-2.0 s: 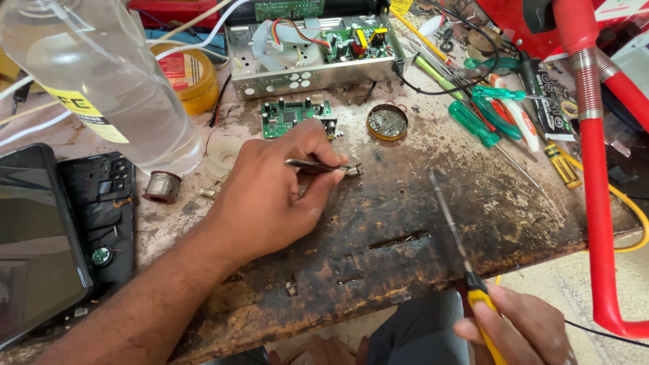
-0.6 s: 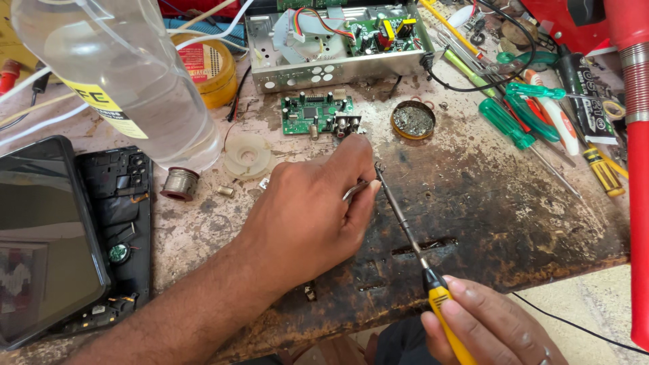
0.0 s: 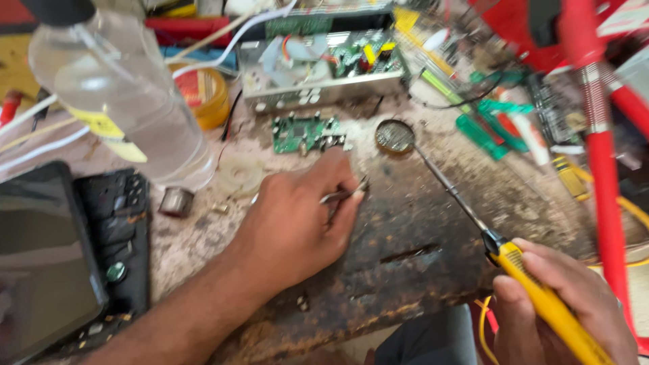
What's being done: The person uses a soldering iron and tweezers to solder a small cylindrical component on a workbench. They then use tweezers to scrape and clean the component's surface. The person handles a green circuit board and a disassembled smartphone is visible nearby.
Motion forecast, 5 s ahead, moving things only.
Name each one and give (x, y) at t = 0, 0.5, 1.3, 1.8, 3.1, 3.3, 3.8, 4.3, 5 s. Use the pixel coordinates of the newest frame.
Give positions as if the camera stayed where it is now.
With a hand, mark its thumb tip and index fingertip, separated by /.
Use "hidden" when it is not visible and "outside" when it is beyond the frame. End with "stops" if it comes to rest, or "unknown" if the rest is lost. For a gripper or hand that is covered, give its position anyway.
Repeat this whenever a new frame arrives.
yellow-handled soldering iron: (509, 259) (642, 3) (529, 8) stops
black metal tweezers: (338, 197) (311, 172) (326, 151) (470, 198) (469, 199) (465, 194) (456, 192) (444, 172) (444, 172)
small cylindrical metal connector: (362, 186) (356, 185) (356, 185) (356, 185) (374, 180) (405, 182) (433, 210) (424, 202) (396, 196)
left hand: (359, 198)/(345, 188) (335, 184)/(318, 156) (334, 175)/(338, 140) (352, 193)/(344, 160) (373, 191)/(362, 177) (392, 195)/(390, 175) (419, 217)/(416, 202) (413, 213)/(410, 194) (387, 187)/(367, 202)
right hand: (511, 262)/(547, 257) outside (435, 157)/(446, 87) (478, 208)/(491, 201) (463, 212)/(478, 188) (457, 206)/(475, 184) (449, 209)/(468, 185) (428, 234)/(447, 187) (419, 214)/(415, 196)

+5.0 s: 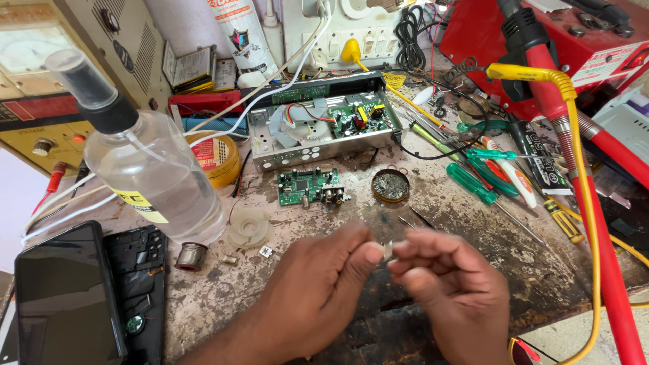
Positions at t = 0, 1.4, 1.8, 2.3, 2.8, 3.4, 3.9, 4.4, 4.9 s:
black metal tweezers: (422, 225) (422, 225) (445, 250) (461, 255) (452, 286) (443, 281) (422, 274) stops
small cylindrical metal connector: (387, 252) (395, 273) (385, 259) (380, 258) (388, 267) (383, 264) stops
left hand: (374, 248)/(359, 261) (387, 280)/(398, 244) (375, 267)/(382, 247) (383, 271)/(386, 246) (384, 285)/(395, 254) (380, 278)/(389, 252) (380, 281)/(393, 259) (382, 283)/(391, 258) (381, 281)/(391, 254)
right hand: (413, 267)/(407, 250) (384, 286)/(416, 248) (428, 258)/(442, 228) (473, 268)/(462, 242) (410, 283)/(414, 246) (438, 295)/(434, 267) (434, 289)/(438, 262) (440, 288)/(439, 264) (435, 294)/(438, 263)

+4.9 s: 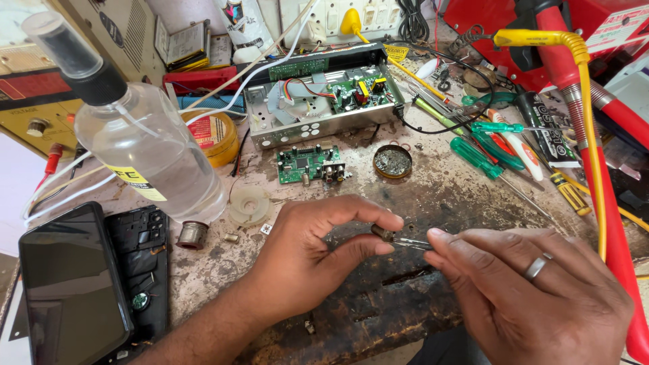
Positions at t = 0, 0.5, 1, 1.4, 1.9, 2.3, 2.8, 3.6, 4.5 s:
black metal tweezers: (424, 244) (422, 240) (480, 265) (459, 270) (447, 263) (463, 261) (476, 265) (450, 269) (465, 264)
small cylindrical metal connector: (383, 233) (383, 233) (388, 232) (396, 242) (392, 233) (406, 241) (407, 241) (401, 238) (408, 248)
left hand: (383, 249)/(393, 222) (382, 248)/(391, 223) (384, 249)/(392, 222) (385, 253)/(399, 226) (379, 238)/(392, 196) (389, 253)/(403, 189) (390, 253)/(406, 199) (388, 249)/(399, 220) (394, 258)/(397, 246)
right hand: (437, 260)/(440, 230) (438, 254)/(440, 232) (431, 263)/(450, 226) (414, 256)/(425, 230) (410, 252)/(420, 217) (421, 260)/(426, 232) (419, 260)/(431, 233) (404, 264)/(428, 231) (408, 265)/(406, 238)

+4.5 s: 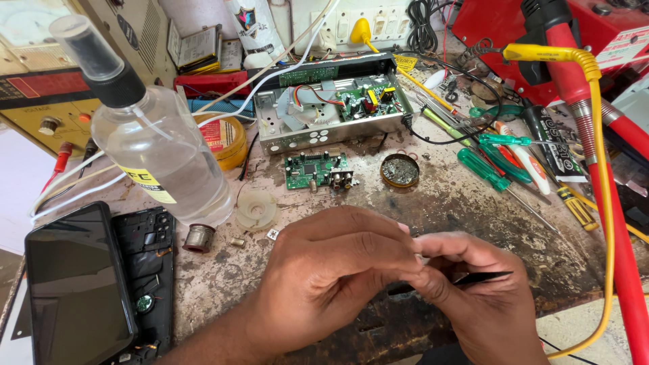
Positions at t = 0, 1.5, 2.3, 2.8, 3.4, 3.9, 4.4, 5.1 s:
black metal tweezers: (477, 278) (469, 276) (475, 279) (478, 279) (487, 289) (482, 297) (485, 292) (506, 286)
small cylindrical metal connector: (419, 260) (417, 261) (416, 266) (412, 251) (406, 244) (408, 249) (408, 245) (433, 256)
left hand: (407, 271)/(412, 259) (415, 275)/(413, 241) (418, 286)/(416, 249) (402, 264)/(411, 227) (390, 251)/(404, 229) (394, 257)/(408, 234) (392, 252)/(405, 231) (408, 285)/(410, 234)
right hand: (416, 276)/(414, 249) (410, 271)/(410, 240) (415, 275)/(419, 242) (416, 271)/(418, 241) (429, 268)/(435, 246) (425, 267)/(433, 253) (436, 254)/(447, 245) (443, 271)/(448, 243)

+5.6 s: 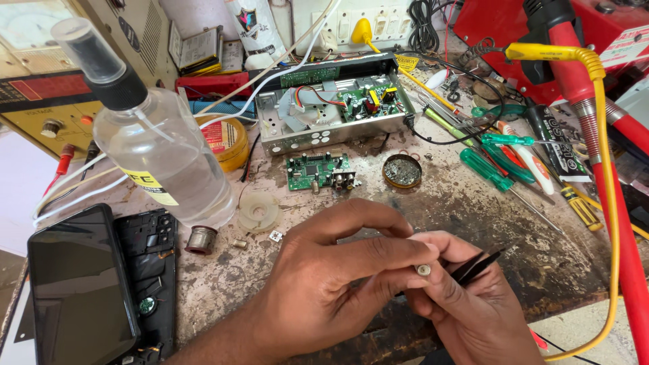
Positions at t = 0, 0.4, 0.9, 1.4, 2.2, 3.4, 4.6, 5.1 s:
black metal tweezers: (471, 269) (475, 253) (548, 277) (484, 265) (496, 239) (459, 223) (462, 234) (462, 237)
small cylindrical metal connector: (424, 270) (405, 248) (406, 253) (409, 243) (400, 233) (380, 245) stops
left hand: (409, 277)/(425, 252) (408, 261)/(404, 230) (409, 264)/(402, 235) (404, 260)/(411, 214) (396, 248)/(393, 188) (371, 257)/(377, 219) (374, 258)/(363, 227) (375, 260)/(362, 230)
right hand: (433, 266)/(411, 240) (479, 263)/(514, 195) (519, 289)/(509, 251) (435, 250)/(444, 235) (482, 235)/(463, 205) (413, 239)/(433, 218) (412, 244)/(433, 231) (412, 245)/(435, 230)

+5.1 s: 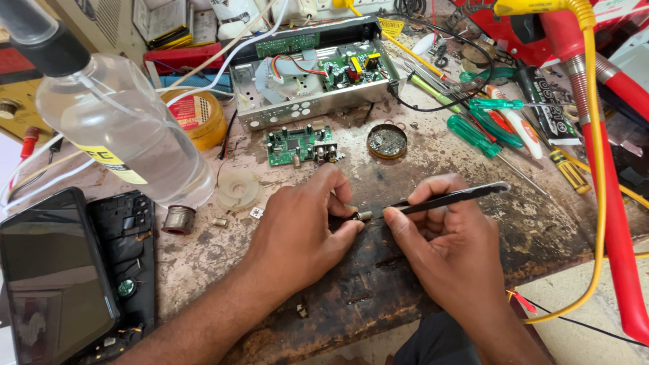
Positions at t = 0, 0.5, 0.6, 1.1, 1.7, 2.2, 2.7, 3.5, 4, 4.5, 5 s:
black metal tweezers: (442, 201) (437, 196) (437, 198) (444, 198) (442, 206) (434, 208) (488, 182) (451, 235) (466, 224) (499, 243) (495, 251)
small cylindrical metal connector: (363, 216) (361, 217) (362, 216) (363, 217) (362, 216) (362, 217) (362, 204) (369, 212) (361, 199) (371, 203) (375, 206)
left hand: (356, 228)/(341, 198) (357, 228)/(342, 198) (356, 227)/(342, 199) (358, 226)/(342, 198) (358, 227)/(341, 200) (357, 229)/(341, 203) (356, 217)/(352, 183) (370, 225)/(374, 188) (363, 210)/(370, 170) (366, 213)/(377, 169) (367, 218)/(380, 172)
right hand: (393, 212)/(415, 195) (391, 210)/(412, 194) (391, 211)/(412, 194) (393, 213)/(415, 198) (389, 215)/(409, 203) (385, 221)/(402, 210) (422, 206)/(431, 180) (389, 233)/(390, 215) (420, 219)/(430, 192) (443, 235)/(470, 230) (432, 237)/(460, 225)

